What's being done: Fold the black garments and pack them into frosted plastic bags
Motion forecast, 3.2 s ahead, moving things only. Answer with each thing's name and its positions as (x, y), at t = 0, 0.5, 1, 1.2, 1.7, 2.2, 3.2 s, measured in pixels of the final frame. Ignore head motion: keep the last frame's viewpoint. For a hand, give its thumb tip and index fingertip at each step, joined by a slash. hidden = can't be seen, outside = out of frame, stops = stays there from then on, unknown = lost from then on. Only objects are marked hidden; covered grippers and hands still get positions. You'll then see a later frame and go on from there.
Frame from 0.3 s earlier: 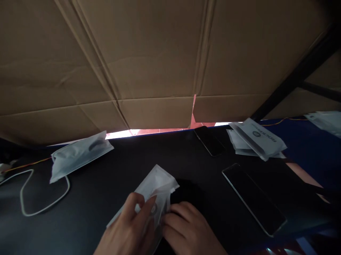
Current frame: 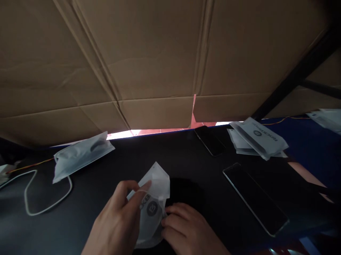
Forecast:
black garment: (185, 200) (184, 208) (182, 204) (178, 203) (174, 211) (166, 219) (172, 220)
frosted zip bag with barcode label: (149, 205) (134, 194) (148, 205) (144, 210) (156, 210) (161, 213) (163, 210)
left hand: (129, 208)/(151, 189) (135, 202)/(154, 181) (150, 218)/(159, 192) (144, 218)/(153, 191) (163, 234)/(164, 191) (169, 235)/(164, 190) (175, 251)/(168, 192)
right hand: (161, 235)/(161, 238) (191, 220)/(178, 212) (162, 221)/(161, 219) (157, 228)/(157, 229) (147, 243)/(145, 226) (184, 232)/(173, 221) (177, 246)/(164, 226)

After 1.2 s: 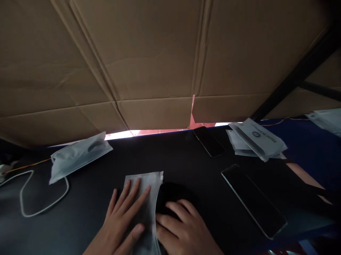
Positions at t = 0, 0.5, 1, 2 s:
black garment: (176, 204) (171, 213) (163, 221) (169, 221)
frosted zip bag with barcode label: (141, 211) (153, 211) (158, 214) (160, 211)
left hand: (141, 220)/(151, 192) (159, 235)/(161, 192) (166, 237)/(162, 191) (171, 253)/(166, 193)
right hand: (154, 230)/(154, 231) (143, 245)/(142, 228) (181, 234)/(170, 222) (174, 248)/(162, 228)

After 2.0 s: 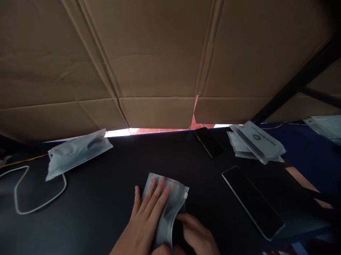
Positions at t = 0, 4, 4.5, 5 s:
black garment: (169, 221) hidden (174, 229) (169, 211)
frosted zip bag with barcode label: (163, 211) hidden (172, 224) (166, 208)

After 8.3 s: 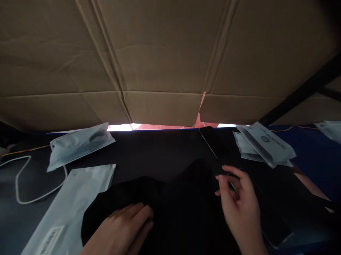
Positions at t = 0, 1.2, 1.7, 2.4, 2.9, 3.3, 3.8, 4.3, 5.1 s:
black garment: (165, 211) (168, 210) (161, 203) (161, 203) (163, 209) (173, 209) (190, 210) (189, 209) (193, 211)
left hand: (144, 225)/(152, 222) (153, 160)/(156, 157) (134, 225)/(144, 208) (180, 228)/(188, 200) unknown
right hand: (221, 176)/(221, 167) (203, 158)/(199, 156) (226, 227)/(217, 211) (196, 222)/(185, 200) (217, 213)/(211, 192) (200, 222)/(200, 195) (209, 218)/(207, 193) (217, 215)/(214, 193) (203, 223)/(193, 202)

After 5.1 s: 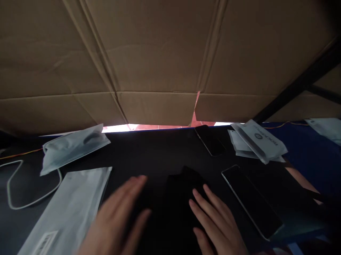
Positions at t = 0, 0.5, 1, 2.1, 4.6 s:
frosted zip bag with barcode label: (68, 211) (105, 209) (140, 207) (153, 205) (161, 214)
right hand: (198, 220)/(188, 200) (182, 226)/(168, 218) (159, 241)/(151, 229) (154, 240)/(156, 217) unknown

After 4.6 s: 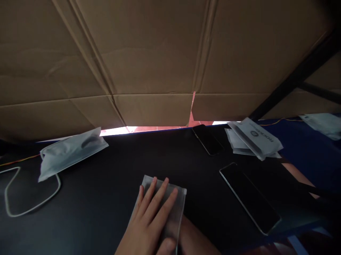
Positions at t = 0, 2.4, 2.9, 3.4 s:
frosted zip bag with barcode label: (160, 214) hidden (78, 210) hidden

